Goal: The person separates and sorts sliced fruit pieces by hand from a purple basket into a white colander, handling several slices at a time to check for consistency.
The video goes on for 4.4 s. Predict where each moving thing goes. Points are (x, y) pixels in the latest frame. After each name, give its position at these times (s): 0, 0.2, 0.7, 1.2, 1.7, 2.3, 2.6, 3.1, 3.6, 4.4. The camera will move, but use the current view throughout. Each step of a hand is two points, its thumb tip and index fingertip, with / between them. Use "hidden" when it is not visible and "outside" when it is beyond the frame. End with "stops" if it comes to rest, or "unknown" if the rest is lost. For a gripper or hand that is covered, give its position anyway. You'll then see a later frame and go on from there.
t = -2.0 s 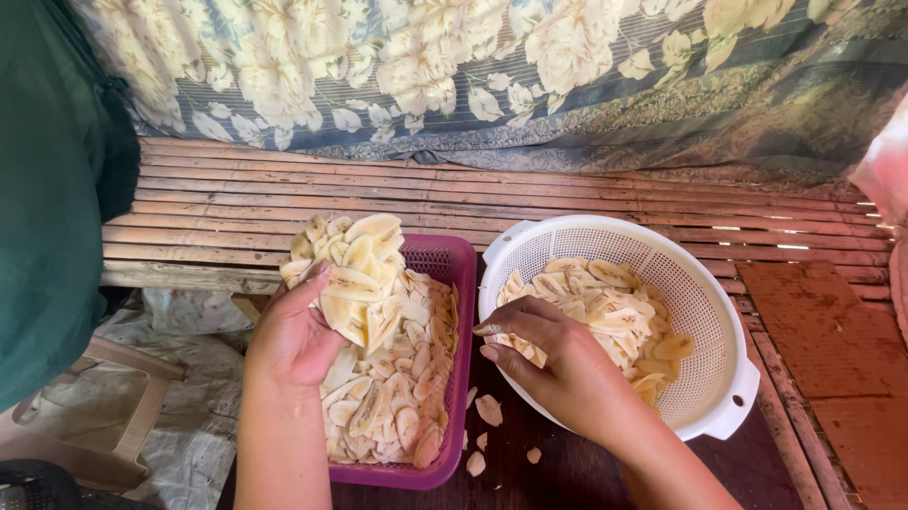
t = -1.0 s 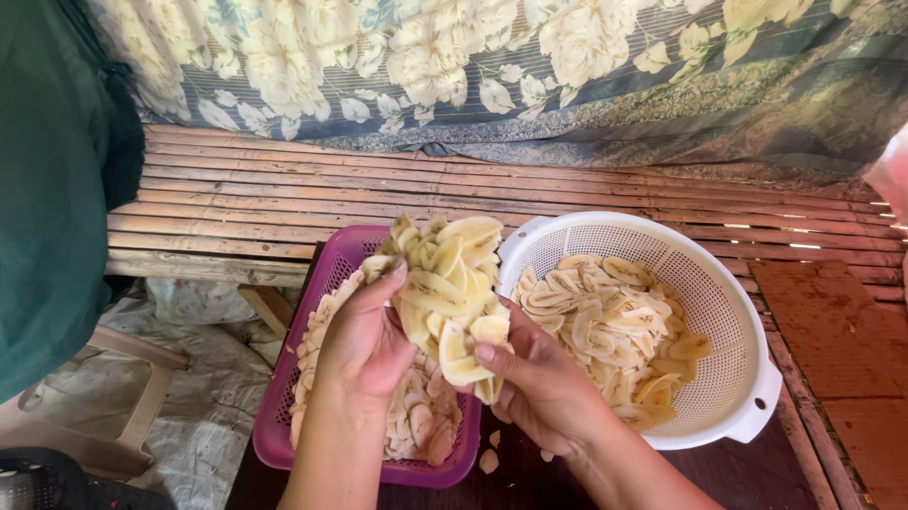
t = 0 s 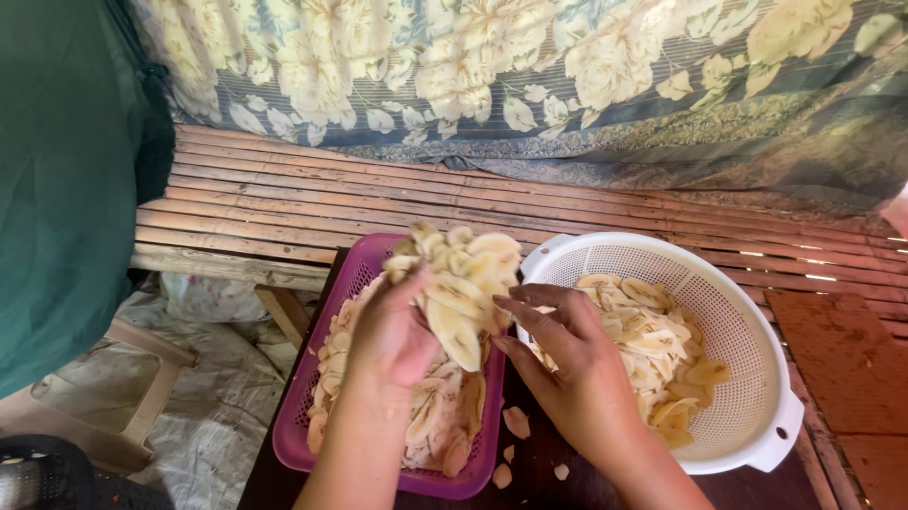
handful of banana slices: (460, 283) (487, 291) (520, 310) (505, 302) (507, 284) (530, 308) (528, 305) (522, 298) (478, 275) (504, 286)
left hand: (426, 265)/(438, 238) (463, 276)/(480, 260) (482, 285)/(500, 272) (478, 283)/(498, 271) (501, 286)/(507, 264) (501, 295)/(512, 265) (513, 303)/(508, 266) (520, 309)/(508, 263) (474, 281)/(462, 234) (516, 303)/(491, 254)
right hand: (508, 349)/(504, 303) (516, 345)/(507, 301) (603, 285)/(593, 269) (526, 359)/(508, 326) (524, 363)/(509, 324) (651, 274)/(649, 252) (572, 320)/(577, 278) (579, 319)/(584, 297) (630, 297)/(630, 278) (542, 327)/(550, 287)

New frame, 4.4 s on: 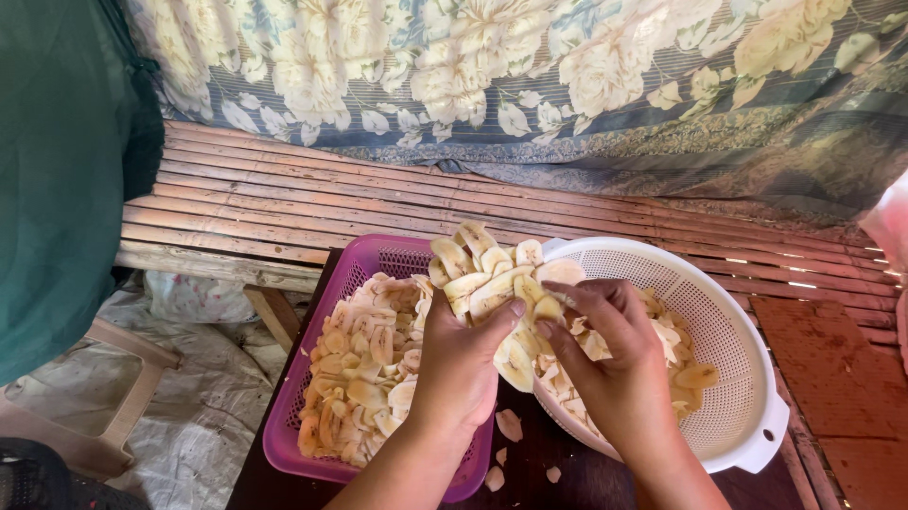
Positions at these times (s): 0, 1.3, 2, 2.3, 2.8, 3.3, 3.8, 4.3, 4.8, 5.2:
handful of banana slices: (504, 290) (474, 280) (465, 276) (471, 281) (499, 296) (490, 291) (500, 305) (485, 291) (496, 302) (499, 304)
left hand: (516, 307)/(490, 259) (474, 288)/(451, 246) (456, 281)/(440, 240) (464, 292)/(448, 249) (502, 320)/(495, 265) (480, 311)/(476, 257) (486, 323)/(488, 271) (472, 307)/(472, 260) (487, 316)/(484, 265) (489, 315)/(487, 267)
right hand: (541, 331)/(550, 291) (546, 342)/(545, 329) (664, 283)/(656, 289) (679, 275)/(697, 275) (539, 332)/(552, 292) (644, 304)/(654, 287) (567, 332)/(569, 303) (672, 280)/(689, 274) (568, 330)/(555, 302) (565, 342)/(555, 306)

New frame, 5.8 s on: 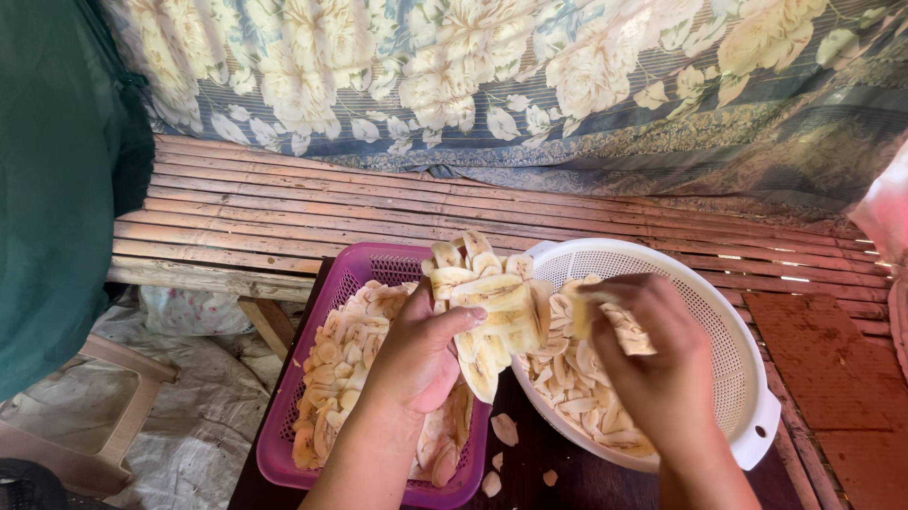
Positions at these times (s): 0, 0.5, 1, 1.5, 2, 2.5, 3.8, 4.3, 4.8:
handful of banana slices: (487, 302) (489, 294) (477, 294) (514, 318) (488, 303) (508, 305) (496, 305) (474, 293) (447, 276)
banana slice: hidden hidden hidden (562, 302) (605, 284) hidden hidden hidden hidden
left hand: (476, 314)/(474, 268) (474, 312)/(474, 261) (472, 311)/(468, 261) (490, 294)/(498, 276) (493, 307)/(484, 268) (524, 343)/(521, 289) (503, 319)/(500, 274) (469, 293)/(464, 250) (451, 282)/(431, 240)
right hand: (593, 314)/(590, 298) (585, 310)/(584, 294) (584, 319)/(586, 296) (592, 309)/(592, 288) (635, 293)/(633, 272) (536, 333)/(549, 296) (571, 321)/(565, 299) (631, 282)/(630, 272) (517, 351)/(521, 322)

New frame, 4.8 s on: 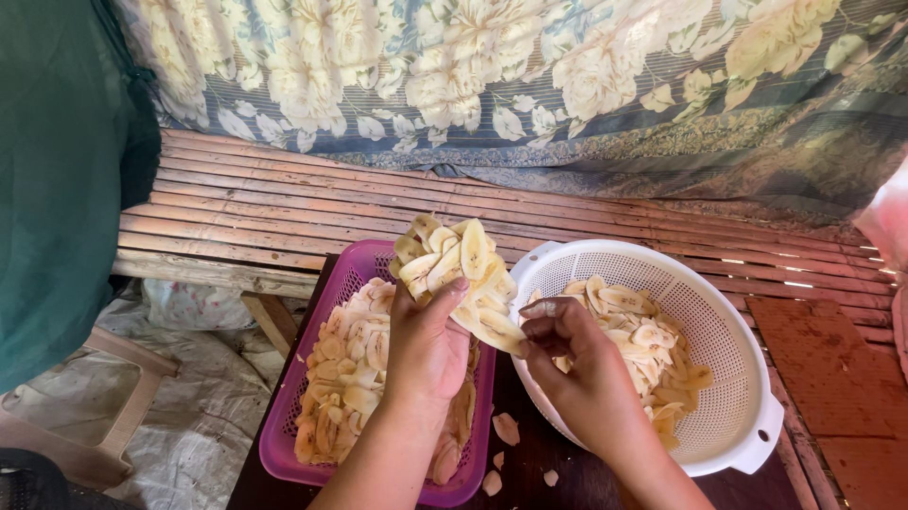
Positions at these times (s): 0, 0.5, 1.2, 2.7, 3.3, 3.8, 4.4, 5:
handful of banana slices: (457, 276) (490, 288) (510, 293) (442, 344) (417, 334) (471, 367) (471, 367) (487, 357)
left hand: (461, 282)/(442, 240) (493, 303)/(484, 252) (513, 317)/(498, 252) (416, 373)/(433, 317) (397, 358)/(422, 298) (442, 387)/(462, 322) (445, 383)/(466, 320) (472, 367)/(485, 305)
right hand: (526, 352)/(530, 323) (630, 288)/(630, 269) (584, 316)/(581, 290) (508, 324)/(494, 299) (640, 278)/(637, 261) (546, 339)/(534, 312) (590, 310)/(583, 293) (546, 316)/(538, 296)

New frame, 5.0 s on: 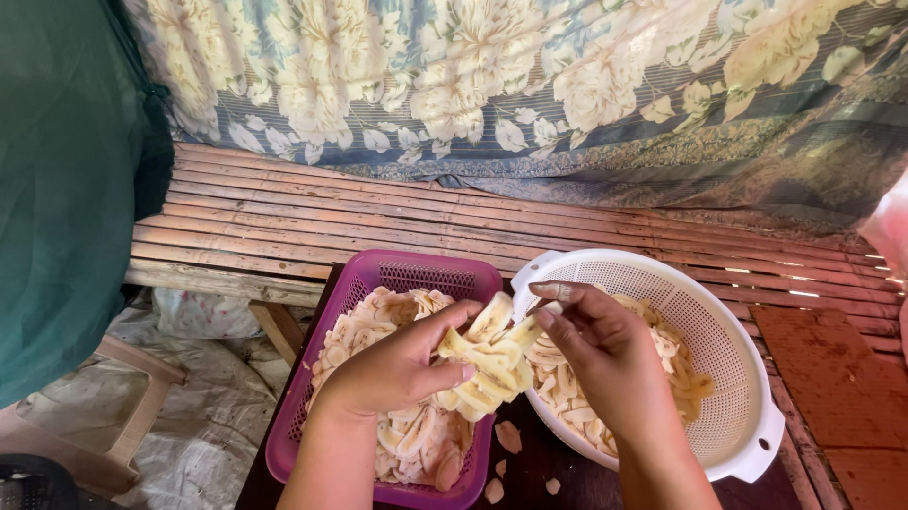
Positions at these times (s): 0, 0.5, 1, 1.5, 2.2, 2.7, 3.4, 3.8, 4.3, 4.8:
handful of banana slices: (485, 360) (473, 321) (474, 323) (475, 328) (497, 323) (491, 314) (496, 312) (498, 312) (514, 323) (509, 316)
left hand: (471, 369)/(484, 309) (476, 316)/(469, 269) (483, 319)/(487, 281) (489, 326)/(494, 286) (506, 314)/(499, 281) (486, 315)/(485, 272) (490, 331)/(486, 261) (491, 329)/(484, 258) (517, 356)/(515, 277) (496, 344)/(498, 264)
right hand: (543, 319)/(535, 299) (562, 311)/(554, 293) (545, 311)/(537, 303) (540, 318)/(534, 306) (556, 318)/(553, 292) (603, 297)/(605, 282) (534, 333)/(544, 319) (572, 311)/(576, 311) (533, 336)/(538, 303) (653, 288)/(662, 277)

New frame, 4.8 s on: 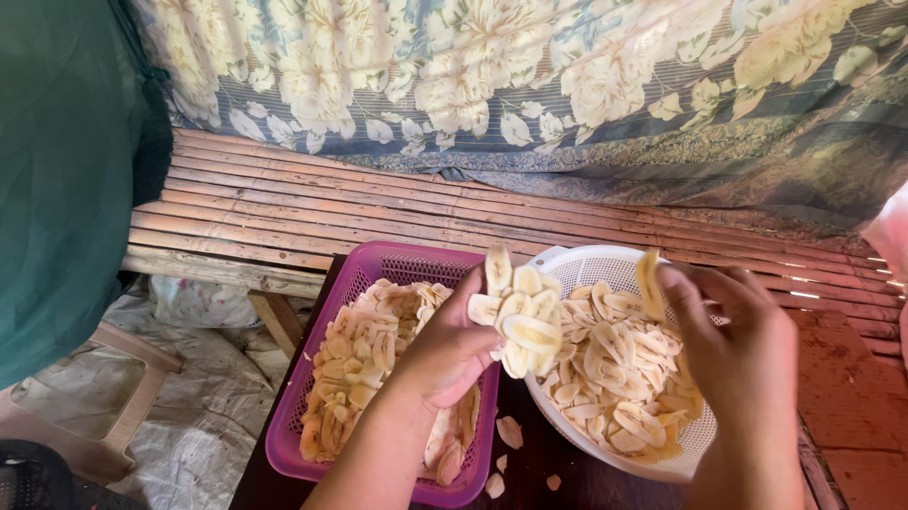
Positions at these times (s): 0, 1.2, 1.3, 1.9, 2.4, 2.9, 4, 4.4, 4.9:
handful of banana slices: (518, 312) (508, 301) (510, 304) (505, 292) (508, 295) (492, 284) (506, 288) (506, 287) (515, 302)
banana slice: hidden hidden hidden hidden (545, 304) (594, 280) hidden hidden hidden
banana slice: hidden hidden hidden hidden hidden hidden (566, 315) (604, 324) hidden
left hand: (505, 340)/(506, 259) (505, 328)/(496, 251) (513, 327)/(498, 256) (499, 317)/(483, 239) (504, 317)/(496, 242) (500, 305)/(477, 240) (529, 315)/(500, 249) (490, 299)/(486, 240) (508, 312)/(504, 253)
right hand: (665, 286)/(674, 274) (592, 307)/(595, 301) (581, 306)/(583, 298) (547, 320)/(552, 296) (571, 299)/(569, 295) (623, 279)/(616, 272) (588, 313)/(587, 296) (613, 297)/(617, 283) (547, 322)/(572, 311)

